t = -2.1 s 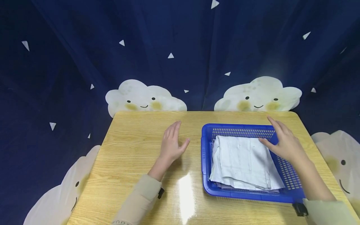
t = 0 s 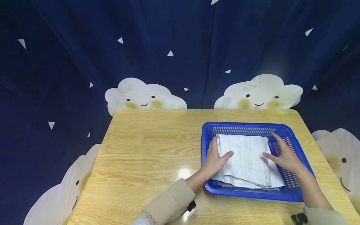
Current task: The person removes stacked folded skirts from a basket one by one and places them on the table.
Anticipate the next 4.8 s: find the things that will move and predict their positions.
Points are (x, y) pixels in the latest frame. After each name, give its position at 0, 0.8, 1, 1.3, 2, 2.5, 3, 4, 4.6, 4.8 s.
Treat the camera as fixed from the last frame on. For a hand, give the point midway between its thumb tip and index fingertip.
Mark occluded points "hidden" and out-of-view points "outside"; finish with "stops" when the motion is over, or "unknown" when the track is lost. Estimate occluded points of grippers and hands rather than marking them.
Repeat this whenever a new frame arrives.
right hand: (269, 143) (266, 148) (266, 149) (265, 150) (265, 150) (265, 150) (265, 150) (266, 148) (267, 146) (268, 145)

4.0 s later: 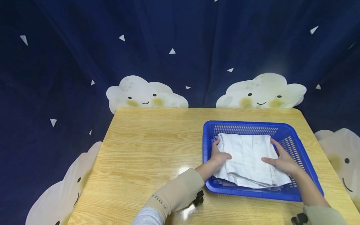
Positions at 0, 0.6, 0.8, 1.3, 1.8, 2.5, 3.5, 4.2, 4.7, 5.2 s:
folded white skirt: (249, 159) (250, 158) (249, 158) (247, 155) (243, 149) (232, 140) (216, 131) (206, 125) (198, 121) (188, 118)
left hand: (227, 149) (227, 147) (227, 146) (225, 143) (221, 138) (210, 132) (195, 123) (186, 117) (178, 114) (169, 111)
right hand: (267, 147) (269, 145) (270, 145) (270, 142) (266, 135) (254, 126) (237, 117) (227, 111) (219, 107) (209, 105)

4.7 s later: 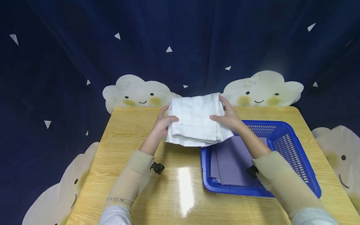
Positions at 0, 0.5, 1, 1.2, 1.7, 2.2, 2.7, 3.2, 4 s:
folded white skirt: (196, 120) (186, 118) (179, 118) (176, 118) (173, 118) (170, 118) (168, 121) (167, 124) (168, 126)
left hand: (176, 113) (167, 110) (161, 110) (159, 110) (156, 111) (154, 112) (153, 115) (152, 118) (154, 121)
right hand: (217, 106) (207, 104) (200, 105) (197, 105) (193, 106) (190, 107) unknown

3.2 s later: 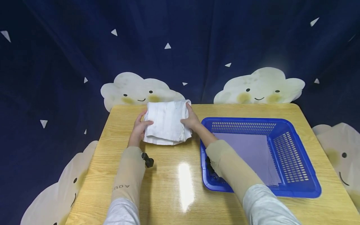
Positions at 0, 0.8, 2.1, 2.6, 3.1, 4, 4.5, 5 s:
left hand: (151, 116) (154, 119) (153, 122) (152, 122) (151, 122) (153, 119) (160, 117) (169, 117)
right hand: (185, 111) (185, 116) (185, 121) (187, 119) (187, 113) (189, 108) (196, 107) (203, 108)

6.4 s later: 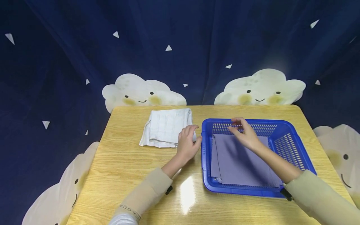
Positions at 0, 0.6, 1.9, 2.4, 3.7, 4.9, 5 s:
left hand: (201, 131) (214, 138) (227, 144) (230, 145) (223, 145) (224, 148) (225, 148)
right hand: (232, 124) (242, 128) (262, 138) (267, 144) (268, 150) (265, 149) unknown

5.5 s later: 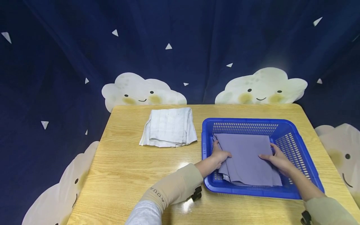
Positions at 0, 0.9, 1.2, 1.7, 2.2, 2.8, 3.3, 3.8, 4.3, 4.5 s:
folded purple skirt: (246, 159) (247, 158) (248, 158) (247, 157) (248, 155) (247, 153) (244, 151) (238, 150) (231, 149) (228, 148)
left hand: (227, 148) (225, 148) (225, 147) (225, 146) (225, 143) (224, 140) (220, 138) (215, 136) (208, 135) (204, 135)
right hand: (266, 149) (267, 148) (268, 147) (268, 146) (269, 143) (270, 141) (268, 139) (263, 138) (257, 136) (254, 136)

